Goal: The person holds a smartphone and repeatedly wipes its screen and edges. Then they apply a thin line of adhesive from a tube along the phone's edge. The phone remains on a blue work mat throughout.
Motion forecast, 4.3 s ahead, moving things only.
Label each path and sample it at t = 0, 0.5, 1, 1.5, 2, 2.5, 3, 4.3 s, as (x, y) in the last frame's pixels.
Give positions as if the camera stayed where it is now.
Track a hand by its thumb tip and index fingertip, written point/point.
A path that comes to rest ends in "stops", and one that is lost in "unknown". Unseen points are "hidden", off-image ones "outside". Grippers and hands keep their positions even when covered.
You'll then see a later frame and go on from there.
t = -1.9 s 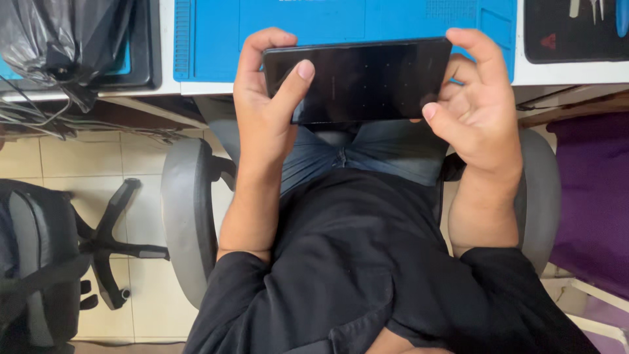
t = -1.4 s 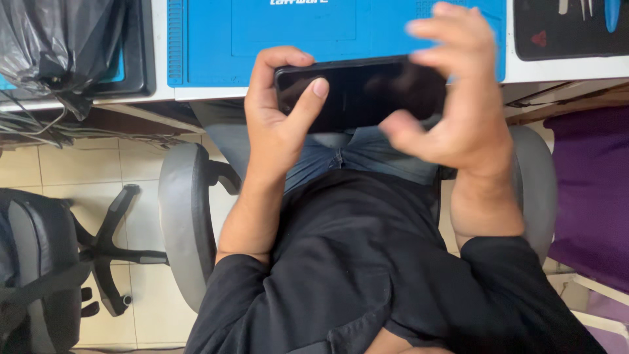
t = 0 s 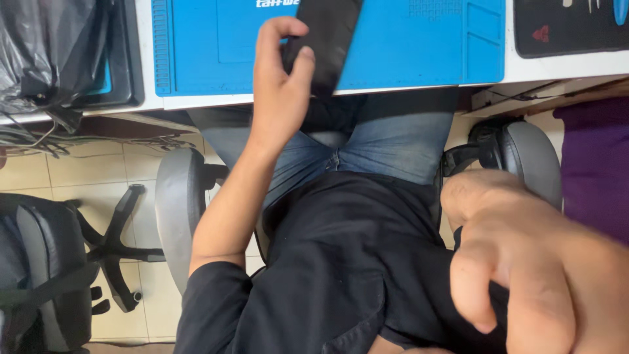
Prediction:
black smartphone: (326, 34) (340, 27) (342, 19) (336, 30) stops
black adhesive tube: hidden hidden hidden hidden (415, 62) (394, 81) (426, 81) (454, 91)
white tube cap: hidden hidden hidden hidden (345, 76) (312, 85) hidden hidden
left hand: (307, 52)/(301, 30) (321, 62)/(305, 33) (336, 103)/(319, 37) (344, 108)/(324, 44) (341, 98)/(340, 71) (321, 93)/(309, 74) unknown
right hand: (593, 340)/outside (388, 330)/outside outside outside (373, 61)/(389, 26) (354, 87)/(363, 57) (390, 81)/(411, 52) (428, 92)/(429, 71)

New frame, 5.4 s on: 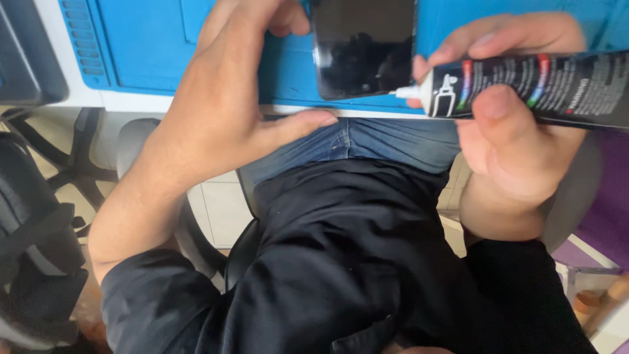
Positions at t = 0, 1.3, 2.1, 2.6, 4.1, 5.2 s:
black smartphone: (364, 44) (354, 23) (369, 14) (370, 20) (372, 25) (372, 27)
black adhesive tube: (526, 88) (461, 157) (465, 155) (470, 158) (477, 158) (476, 158)
left hand: (327, 120)/outside (243, 40)/outside (319, 72)/(354, 25) (305, 78)/(356, 20) (309, 77)/(357, 22) (309, 78)/(341, 16)
right hand: (491, 103)/(495, 55) (398, 139)/(418, 103) (400, 139)/(418, 97) (406, 142)/(423, 98) (411, 141)/(431, 95) (415, 140)/(435, 97)

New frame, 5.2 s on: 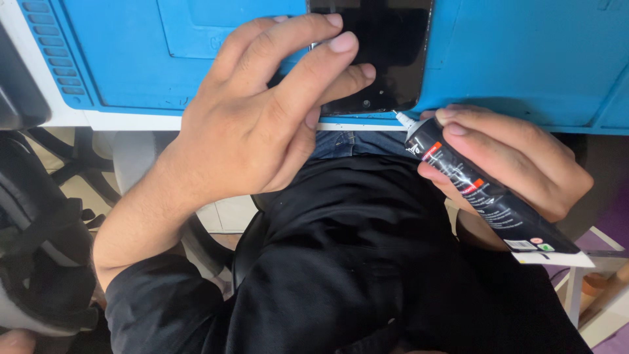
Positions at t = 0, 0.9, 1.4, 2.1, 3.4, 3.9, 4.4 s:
black smartphone: (378, 49) (382, 48) (377, 51) (377, 51) (370, 50) stops
black adhesive tube: (487, 196) (492, 197) (496, 196) (494, 197) (504, 194) (378, 219) (199, 156)
left hand: (305, 100)/(342, 44) (312, 104)/(352, 55) (308, 107)/(350, 56) (308, 107)/(349, 57) (303, 108)/(339, 65) (364, 239)/(389, 180) (195, 190)/(209, 112)
right hand: (422, 164)/(447, 127) (424, 164)/(450, 131) (430, 161)/(458, 132) (425, 162)/(452, 132) (436, 162)/(468, 134) (365, 214)/(377, 219) (368, 162)/(388, 114)

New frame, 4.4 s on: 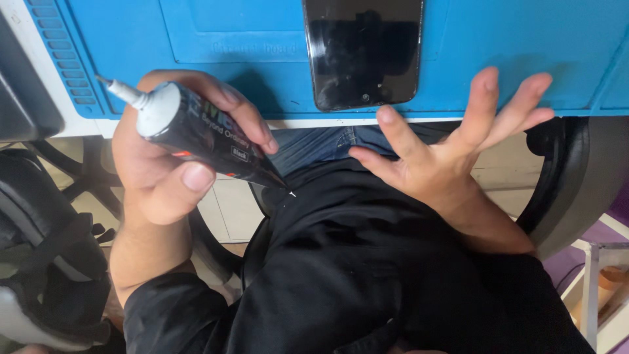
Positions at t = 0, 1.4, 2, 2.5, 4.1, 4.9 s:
black smartphone: (365, 51) (365, 51) (352, 51) (357, 51) (414, 34) (435, 33)
black adhesive tube: (208, 136) (202, 126) (196, 129) (192, 132) hidden (406, 199)
left hand: (205, 163)/(216, 98) (196, 153)/(217, 96) (177, 151)/(213, 94) (162, 144)/(218, 83) (278, 129)/(255, 66) (278, 79)/(324, 70)
right hand: (368, 158)/(384, 109) (384, 159)/(399, 99) (383, 167)/(396, 100) (381, 178)/(419, 98) unknown

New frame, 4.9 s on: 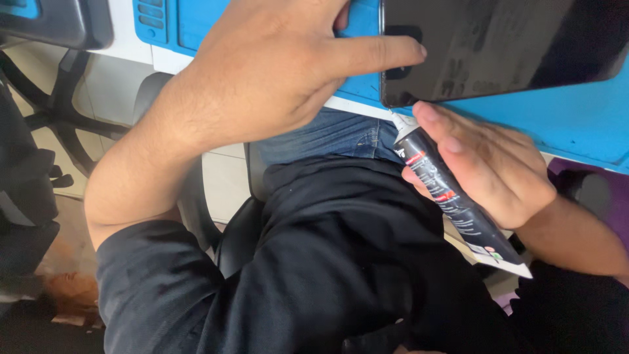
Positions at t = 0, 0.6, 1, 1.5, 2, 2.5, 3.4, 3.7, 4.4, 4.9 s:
black smartphone: (501, 44) (500, 46) (498, 46) (494, 47) (493, 50) (489, 53) (484, 55) (488, 54) (487, 58) (485, 63)
black adhesive tube: (454, 199) (456, 197) (460, 198) (471, 199) (473, 198) (478, 197) (477, 198) (474, 197) (485, 201) (501, 196)
left hand: (343, 50)/(398, 51) (349, 56)/(404, 60) (353, 66)/(401, 62) (354, 68)/(399, 62) (334, 55)/(399, 63) (314, 56)/(393, 62) (317, 65)/(388, 64) (335, 83)/(392, 82) (337, 103)/(384, 94) (329, 96)/(380, 95)
right hand: (397, 166)/(431, 122) (404, 161)/(443, 123) (408, 161)/(443, 124) (411, 165)/(445, 121) (412, 165)/(445, 123) (416, 166)/(451, 122) (418, 165)/(451, 127) (414, 162)/(447, 125) (427, 166)/(461, 129) (429, 166)/(468, 121)

